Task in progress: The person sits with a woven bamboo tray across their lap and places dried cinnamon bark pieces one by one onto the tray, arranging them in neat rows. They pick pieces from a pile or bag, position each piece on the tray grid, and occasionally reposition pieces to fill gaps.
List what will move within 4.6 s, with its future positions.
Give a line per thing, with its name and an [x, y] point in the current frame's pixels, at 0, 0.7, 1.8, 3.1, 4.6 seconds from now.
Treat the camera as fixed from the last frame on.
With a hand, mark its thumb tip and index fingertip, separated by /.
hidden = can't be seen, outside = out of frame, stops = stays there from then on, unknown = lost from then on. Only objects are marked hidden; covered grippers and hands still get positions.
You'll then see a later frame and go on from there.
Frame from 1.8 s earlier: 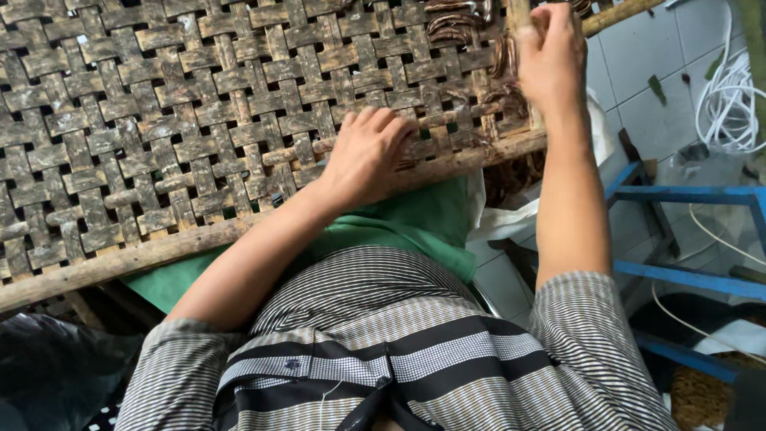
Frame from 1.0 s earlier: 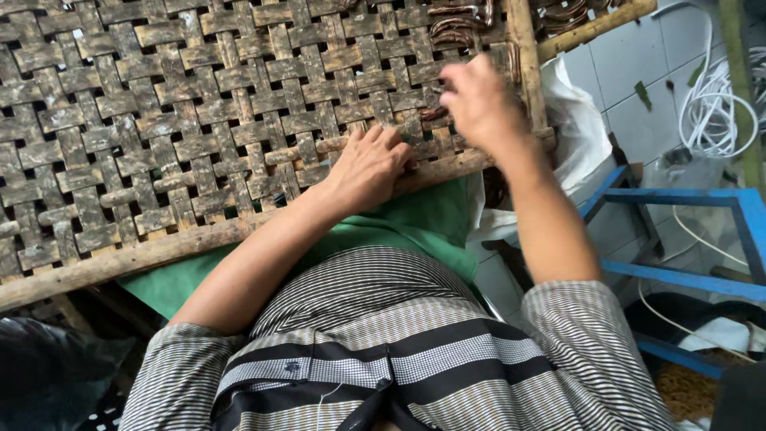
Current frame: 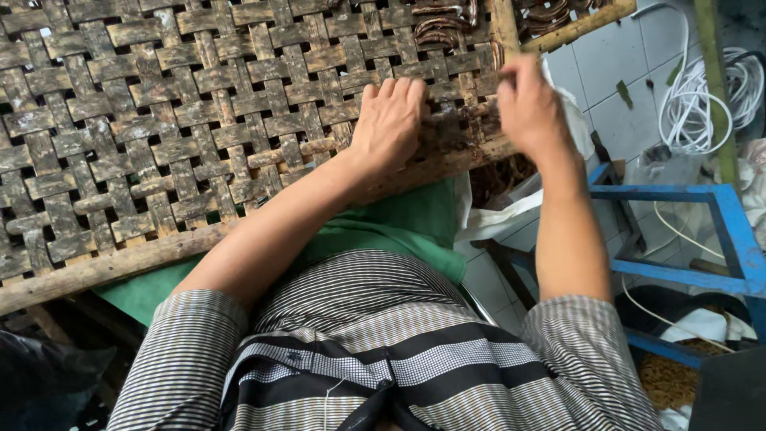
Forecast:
small handful of dark brown dried pieces: [427, 113] [474, 106] [478, 142] [320, 89] [258, 109]
left hand: [409, 116]/[419, 95] [461, 117]/[471, 109] [471, 159]/[468, 141] [321, 75]/[331, 60] [251, 85]/[245, 79]
right hand: [504, 85]/[513, 70] [481, 66]/[494, 45] [471, 8]/outside [439, 55]/[432, 28] outside

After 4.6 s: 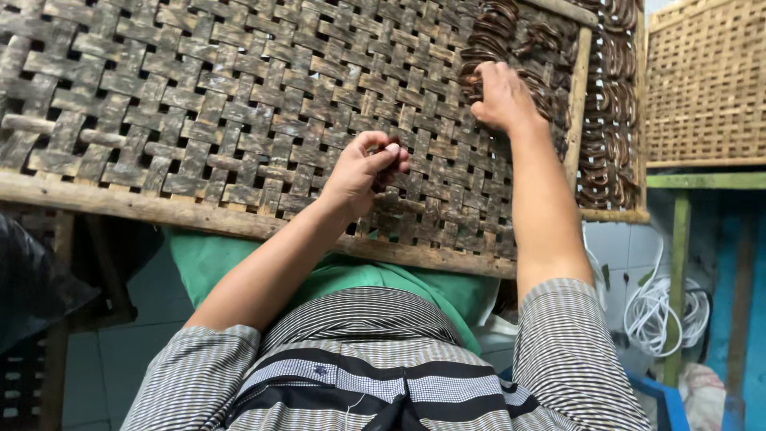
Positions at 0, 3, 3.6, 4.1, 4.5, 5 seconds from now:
loose bunch of curved brown dried strips: [537, 96] [525, 111] [527, 117] [547, 106] [531, 86] [530, 82]
right hand: [477, 103]/[480, 76] [517, 121]/[519, 108] [517, 130]/[522, 117] [531, 134]/[535, 131] [529, 92]/[535, 69] [536, 82]/[539, 73]

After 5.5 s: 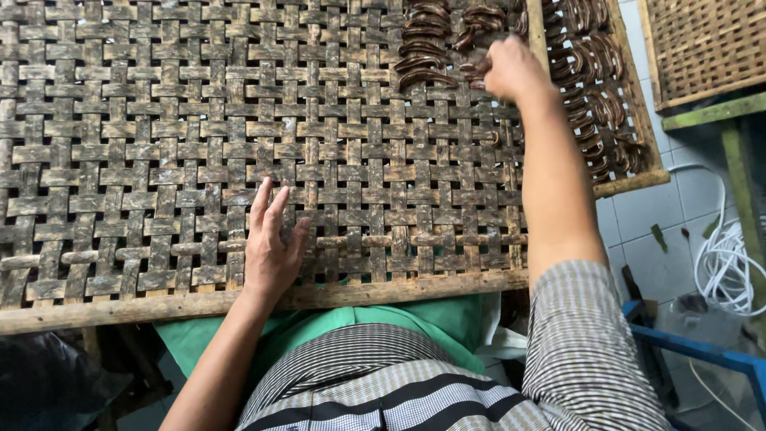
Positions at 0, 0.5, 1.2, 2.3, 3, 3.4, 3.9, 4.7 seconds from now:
loose bunch of curved brown dried strips: [478, 71] [476, 66] [392, 191] [353, 213] [354, 214] [351, 207] stops
left hand: [307, 222]/[285, 189] [308, 219]/[291, 187] [386, 189]/[396, 180] [358, 205]/[363, 204] [354, 202]/[355, 195] [348, 197]/[350, 190] [351, 197]/[356, 186] [352, 195]/[357, 184]
right hand: [497, 69]/[492, 57] [488, 76]/[491, 69] [411, 193]/[416, 179] [516, 132]/[531, 117] [531, 147]/[544, 142] [548, 146]/[553, 148] [501, 117]/[513, 117] [524, 86]/[524, 75]

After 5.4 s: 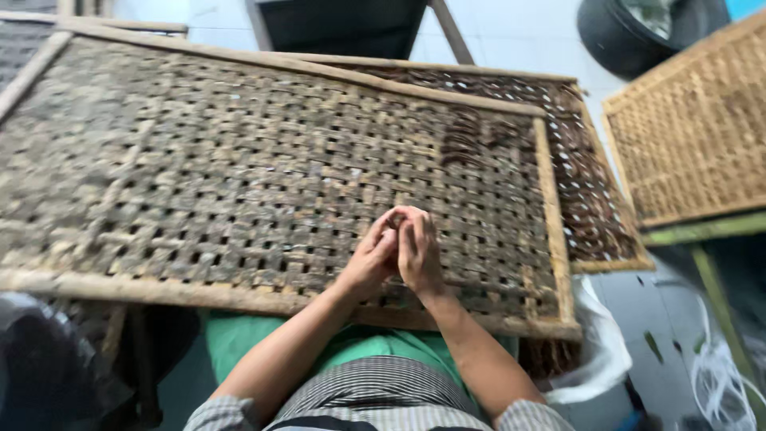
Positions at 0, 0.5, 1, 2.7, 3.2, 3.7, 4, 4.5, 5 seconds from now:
loose bunch of curved brown dried strips: [394, 233] [355, 231] [322, 239] hidden hidden hidden hidden hidden hidden
thick bundle of curved brown dried strips: [462, 138] [462, 138] [462, 138] [462, 138] [454, 126] [455, 129] [456, 121] [450, 112] [449, 112]
left hand: [390, 232]/[400, 212] [346, 218]/[356, 209] [298, 219]/[316, 219] [29, 284]/outside [351, 262]/[334, 218] [340, 255]/[321, 219] stops
right hand: [403, 225]/[402, 208] [420, 218]/[422, 201] [374, 197]/[374, 192] [450, 165]/[448, 156] [458, 152]/[450, 139] [446, 162]/[447, 145] [462, 144]/[456, 132] [456, 132]/[457, 112] [453, 142]/[454, 128]

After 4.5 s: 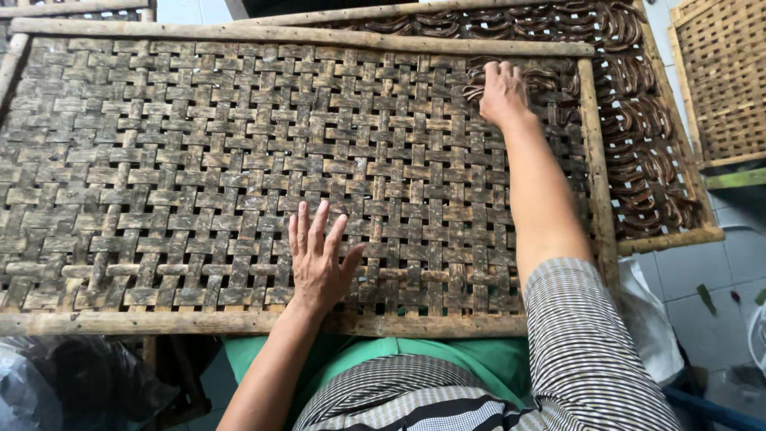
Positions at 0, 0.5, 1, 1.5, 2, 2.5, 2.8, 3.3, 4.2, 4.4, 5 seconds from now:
thick bundle of curved brown dried strips: [479, 81] [478, 81] [483, 70] [450, 104] [386, 219] [391, 215] stops
small cluster of curved brown dried strips: [542, 80] [542, 80] [542, 80] [542, 80] [541, 79] [541, 78] [535, 71] [528, 81] [554, 70] [553, 72] [550, 82]
left hand: [362, 246]/[342, 216] [361, 246]/[343, 218] [358, 248]/[341, 219] [366, 244]/[354, 216] [390, 210]/[385, 203] [393, 218]/[390, 208] [393, 218]/[391, 208] [396, 218]/[395, 213] [392, 224]/[389, 212] stops
right hand: [487, 89]/[487, 63] [483, 100]/[483, 83] [497, 76]/[497, 50] [454, 118]/[455, 106] [513, 97]/[491, 80] [550, 79]/[551, 78] [542, 76]/[542, 55] [536, 92]/[533, 72] [559, 72]/[561, 60] unknown

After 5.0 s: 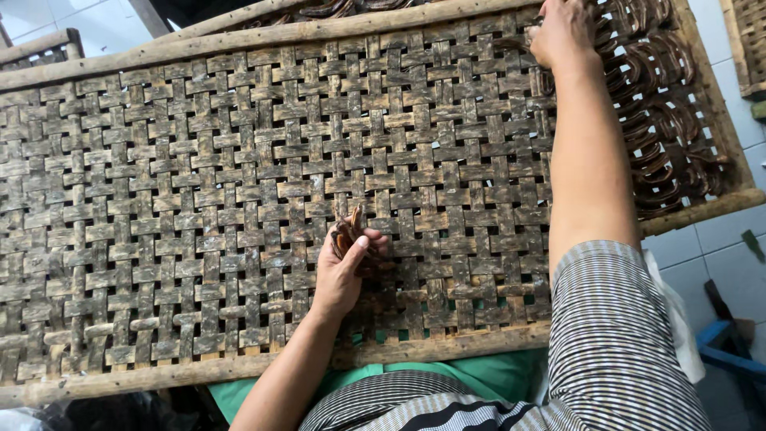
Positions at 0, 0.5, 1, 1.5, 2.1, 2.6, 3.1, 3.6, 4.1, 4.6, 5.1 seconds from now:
small cluster of curved brown dried strips: [533, 32] [553, 45] [548, 60] [551, 57] [556, 58] [560, 60] [553, 69] [554, 60] [555, 50] [546, 64] hidden
right hand: [524, 26]/outside [552, 52]/[557, 31] [555, 57]/[554, 36] [559, 63]/[560, 48] [557, 71]/[580, 56] [547, 72]/[554, 59] [533, 83]/[556, 61] [536, 75]/[552, 66] [540, 72]/[546, 49] [543, 64]/[549, 53] [543, 64]/[574, 38]

